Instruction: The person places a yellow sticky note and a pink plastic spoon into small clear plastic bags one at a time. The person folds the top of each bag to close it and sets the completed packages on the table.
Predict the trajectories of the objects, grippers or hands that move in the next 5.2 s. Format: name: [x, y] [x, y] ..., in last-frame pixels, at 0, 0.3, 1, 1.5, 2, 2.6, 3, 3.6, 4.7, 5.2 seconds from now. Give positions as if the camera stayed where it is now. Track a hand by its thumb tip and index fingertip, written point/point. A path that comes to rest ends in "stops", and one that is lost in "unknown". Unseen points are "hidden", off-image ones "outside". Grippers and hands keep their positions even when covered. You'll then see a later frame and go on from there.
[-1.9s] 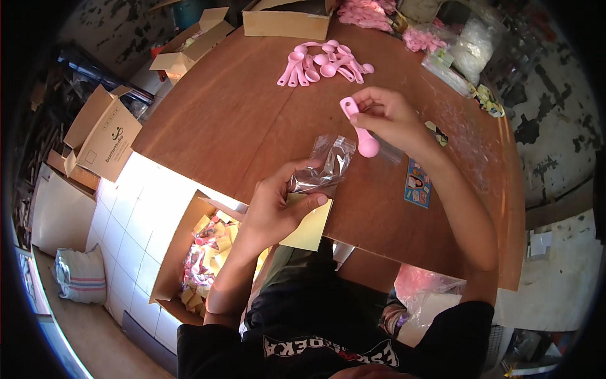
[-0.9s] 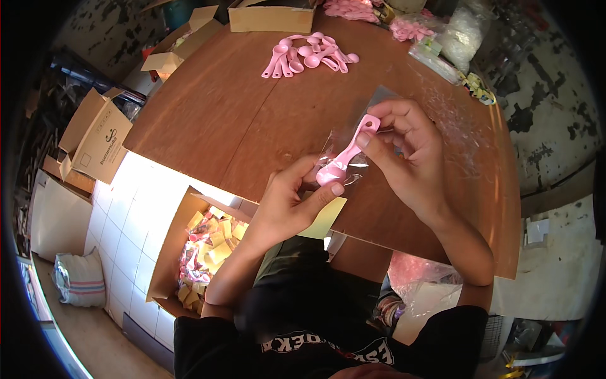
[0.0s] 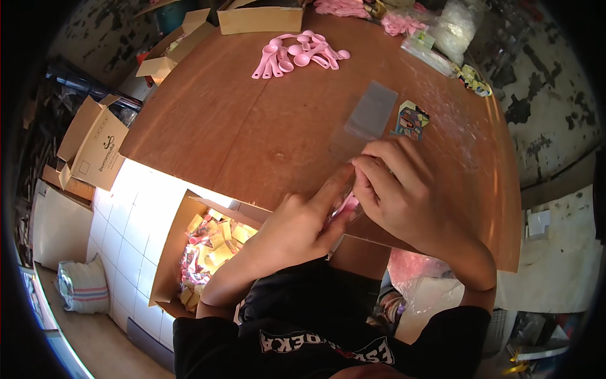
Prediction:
pink plastic spoon: [347, 206] [350, 206] [363, 172] [384, 156] [361, 165] [361, 167] [359, 170] [353, 171] hidden hidden
clear plastic bag: [347, 204] [367, 197] [365, 181] [381, 154] [368, 170] [376, 172] [374, 174] [366, 175] hidden hidden
yellow note card: hidden hidden [359, 213] [362, 206] [365, 200] [363, 198] [360, 198] [354, 204] hidden hidden
clear plastic bag: [372, 110] [372, 110] [372, 110] [372, 110] [372, 110] [372, 110] [372, 110] [372, 110] [358, 209] [337, 169]
left hand: [344, 217]/[347, 171] [345, 218]/[350, 168] [365, 185]/[365, 163] [382, 185]/[367, 118] [373, 183]/[374, 161] [354, 158]/[365, 145] [349, 161]/[363, 155] [351, 183]/[355, 158] [338, 207]/[348, 194] [338, 169]/[337, 148]
right hand: [365, 171]/[363, 160] [392, 162]/[391, 155] [439, 127]/[434, 115] [412, 136]/[411, 129] [394, 162]/[388, 152] [399, 166]/[395, 154] [397, 175]/[391, 166] [376, 190]/[387, 166] [376, 200]/[382, 177] [395, 259]/[395, 247]

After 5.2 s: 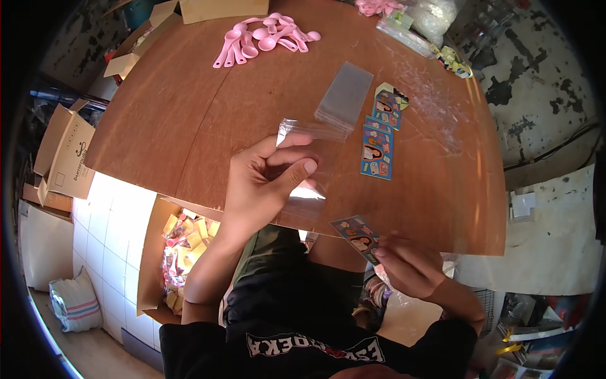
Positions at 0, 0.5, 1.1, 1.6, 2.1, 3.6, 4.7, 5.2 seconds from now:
clear plastic bag: [308, 166] [325, 195] [322, 211] [320, 213] [339, 214] [345, 138] [345, 164] [354, 154]
yellow note card: [360, 239] [365, 180] [375, 167] [354, 180] [336, 213] [342, 142] [339, 177] [352, 160]
left hand: [309, 165]/[308, 141] [333, 200]/[338, 185] [330, 200]/[337, 177] [332, 201]/[338, 173] [350, 208]/[352, 179] [351, 123]/[354, 115] [361, 135]/[365, 130] [359, 135]/[364, 126]
right hand: [378, 258]/[378, 247] [401, 169]/[404, 153] [408, 165]/[421, 152] [390, 170]/[396, 158] [358, 213]/[345, 197] [360, 142]/[361, 129] [365, 163]/[363, 153] [355, 160]/[352, 150]

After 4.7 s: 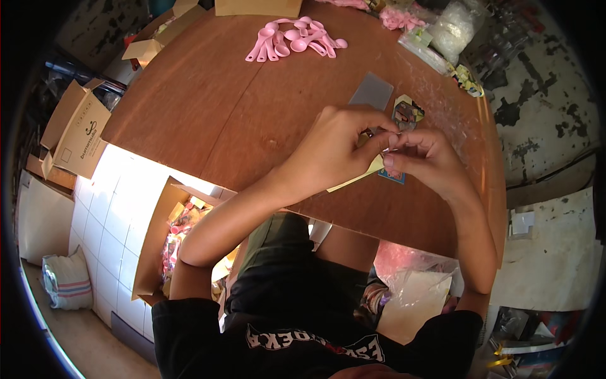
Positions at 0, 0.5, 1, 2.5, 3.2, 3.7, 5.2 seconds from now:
clear plastic bag: [369, 161] [377, 154] [359, 143] [306, 178] [328, 179] [348, 196] [345, 198]
yellow note card: [362, 172] [374, 159] [352, 146] [293, 218] [312, 219] [326, 232] hidden
pink plastic spoon: [306, 42] [306, 42] [306, 42] [310, 50] [382, 114] [390, 149] [355, 201]
left hand: [385, 137]/[389, 133] [383, 137]/[388, 130] [360, 153]/[367, 122] [314, 189]/[314, 145] [338, 192]/[336, 141] [354, 209]/[359, 162] [347, 189]/[351, 176]
right hand: [386, 163]/[384, 154] [376, 160]/[374, 151] [383, 146]/[376, 133] [312, 47]/[307, 42] [377, 136]/[371, 104] [403, 155]/[387, 138] [366, 178]/[369, 166]

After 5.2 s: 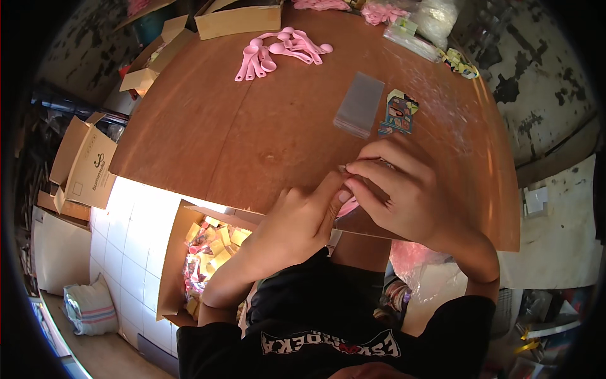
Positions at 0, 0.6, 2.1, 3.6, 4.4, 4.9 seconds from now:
clear plastic bag: [343, 204] [370, 203] [370, 165] [357, 181] [239, 255] hidden
yellow note card: hidden [348, 238] [363, 189] [348, 199] [239, 258] hidden
pink plastic spoon: [347, 207] [369, 219] [378, 175] [362, 171] hidden hidden
left hand: [344, 195]/[347, 181] [349, 207]/[365, 189] [373, 194]/[366, 132] [334, 161]/[342, 156] [243, 267]/[246, 237] [318, 280]/[332, 262]
right hand: [360, 181]/[361, 169] [415, 161]/[405, 157] [399, 149]/[396, 137] [383, 177]/[375, 166] [378, 182]/[375, 170] [364, 116]/[367, 115]

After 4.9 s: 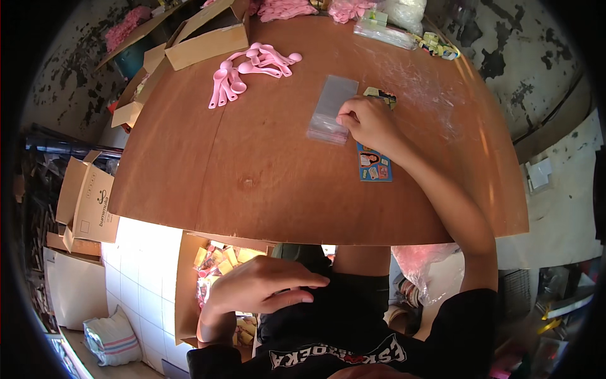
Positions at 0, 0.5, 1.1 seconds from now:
left hand: [308, 298]/[320, 279] [296, 155]/[300, 142] [308, 137]/[306, 103]

